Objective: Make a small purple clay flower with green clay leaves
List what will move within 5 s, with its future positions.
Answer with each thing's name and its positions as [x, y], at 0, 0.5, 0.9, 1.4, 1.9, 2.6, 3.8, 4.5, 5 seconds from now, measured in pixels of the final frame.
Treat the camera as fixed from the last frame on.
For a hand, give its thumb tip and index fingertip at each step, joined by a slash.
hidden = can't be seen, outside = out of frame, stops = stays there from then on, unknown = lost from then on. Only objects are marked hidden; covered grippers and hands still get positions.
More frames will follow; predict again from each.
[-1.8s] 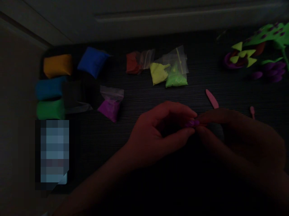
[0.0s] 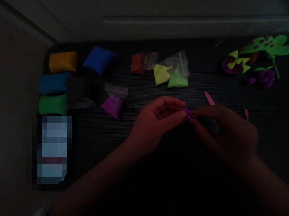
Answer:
small purple clay flower: [187, 113] [188, 112] [183, 121] [177, 122] stops
zip bag of light green clay: [178, 75] [178, 75] [178, 75] [178, 75] [178, 75] [178, 75] [197, 65] [198, 111] [189, 114]
left hand: [188, 114]/[184, 106] [187, 114]/[185, 107] [184, 117]/[187, 115] [171, 114]/[177, 110] [173, 122]/[176, 118] [169, 91]/[170, 80] [187, 75]/[184, 52] [179, 110]/[187, 94] [178, 110]/[187, 87]
right hand: [194, 123]/[192, 114] [194, 121]/[192, 113] [204, 117]/[206, 100] [202, 114]/[197, 108] [183, 126]/[177, 118] [188, 119]/[180, 114] [212, 106]/[200, 104] [203, 115]/[194, 110] [196, 119]/[193, 122]

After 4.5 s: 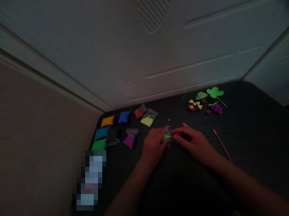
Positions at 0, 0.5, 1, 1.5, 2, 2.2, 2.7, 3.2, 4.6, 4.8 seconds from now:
zip bag of light green clay: [167, 135] [167, 137] [175, 126] [169, 127] [172, 126] [172, 126] [169, 128] [169, 129] [168, 135] [168, 135]
left hand: [167, 137]/[169, 127] [166, 136]/[166, 124] [178, 144]/[173, 141] [169, 140]/[171, 140] [171, 141]/[172, 140] [171, 140]/[171, 138] [171, 141]/[173, 146] [171, 142]/[173, 147] [168, 138]/[167, 134] [169, 138]/[168, 134]
right hand: [176, 137]/[172, 135] [174, 140]/[175, 142] [177, 142]/[178, 144] [175, 143]/[173, 143] [176, 143]/[174, 143] [176, 143]/[175, 144] [177, 143]/[176, 141] [178, 137]/[179, 137] [178, 140]/[173, 135] [178, 140]/[173, 135]

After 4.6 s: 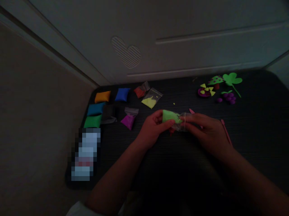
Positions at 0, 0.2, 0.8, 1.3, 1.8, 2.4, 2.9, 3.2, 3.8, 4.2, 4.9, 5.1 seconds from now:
zip bag of light green clay: [173, 119] [174, 119] [167, 113] [168, 113] [156, 105] [153, 102] [152, 101] [152, 99] [151, 99] [150, 100] [155, 103] [163, 106]
tiny green clay piece: hidden hidden hidden hidden hidden hidden hidden hidden [183, 138] [185, 144] hidden hidden
left hand: [174, 122]/[172, 118] [175, 123]/[174, 118] [165, 113]/[164, 110] [165, 113]/[164, 109] [157, 107]/[153, 104] [156, 108]/[149, 99] [153, 107]/[148, 100] [153, 106]/[146, 99] [151, 105]/[145, 98] [151, 105]/[144, 98] [156, 110]/[151, 101] [161, 113]/[159, 103]
right hand: [184, 125]/[179, 120] [184, 126]/[179, 120] [191, 118]/[190, 116] [194, 117]/[198, 112] [197, 115]/[198, 111] [206, 110]/[205, 117] [203, 114]/[202, 116] [209, 112]/[206, 122] [184, 143]/[184, 135] [192, 144]/[190, 138] [190, 144]/[185, 141] [190, 138]/[185, 135]

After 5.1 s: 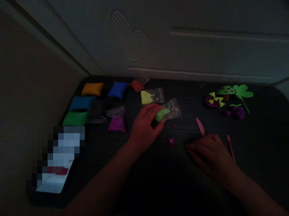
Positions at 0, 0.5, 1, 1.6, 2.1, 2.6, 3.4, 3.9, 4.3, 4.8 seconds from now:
zip bag of light green clay: [166, 112] [192, 138] [194, 144] [189, 137] [170, 114] [168, 113] stops
tiny green clay piece: hidden hidden hidden [206, 140] [204, 146] [190, 149] [201, 142] [209, 137] [209, 136] [207, 135]
left hand: [162, 120]/[162, 108] [181, 143]/[189, 133] [186, 150]/[195, 140] [182, 142]/[187, 132] [167, 122]/[165, 111] [165, 121]/[163, 109] unknown
right hand: [192, 154]/[187, 149] [212, 146]/[204, 139] [203, 151]/[197, 143] [211, 146]/[207, 143] [208, 152]/[211, 150] [190, 154]/[186, 148] [210, 135]/[207, 129] [213, 131]/[201, 123] [211, 141]/[200, 124] [209, 138]/[201, 125]

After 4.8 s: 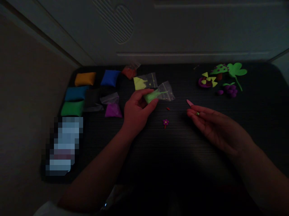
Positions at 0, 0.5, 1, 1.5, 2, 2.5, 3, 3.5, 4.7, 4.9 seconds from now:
zip bag of light green clay: [158, 94] [159, 94] [159, 94] [159, 94] [155, 93] [150, 92] stops
tiny green clay piece: [198, 113] [199, 115] [199, 116] [200, 115] [201, 115] [203, 114] hidden hidden [182, 129] [182, 130]
left hand: [157, 102]/[154, 92] [157, 102]/[154, 92] [157, 102]/[154, 91] [157, 101]/[154, 91] [155, 100]/[152, 91] [149, 98]/[146, 89] stops
right hand: [199, 115]/[192, 105] [201, 117]/[192, 104] [202, 115]/[192, 104] [201, 116]/[197, 102] [212, 112]/[208, 114] [203, 117]/[200, 113] [205, 116]/[203, 118] [208, 116]/[204, 121] [180, 134]/[184, 130] [180, 136]/[184, 128]

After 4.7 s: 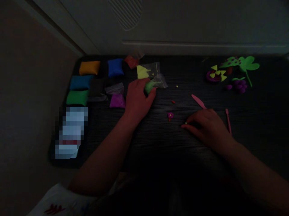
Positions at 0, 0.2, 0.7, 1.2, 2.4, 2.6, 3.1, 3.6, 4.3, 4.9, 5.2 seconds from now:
right hand: [185, 128]/[188, 124] [184, 129]/[188, 122] [198, 130]/[189, 119] [194, 136]/[186, 125] [191, 135]/[191, 126] [189, 133]/[187, 130] [192, 136]/[188, 124] [187, 142]/[185, 123] [188, 144]/[185, 125] [192, 130]/[193, 121] [191, 126]/[189, 123]

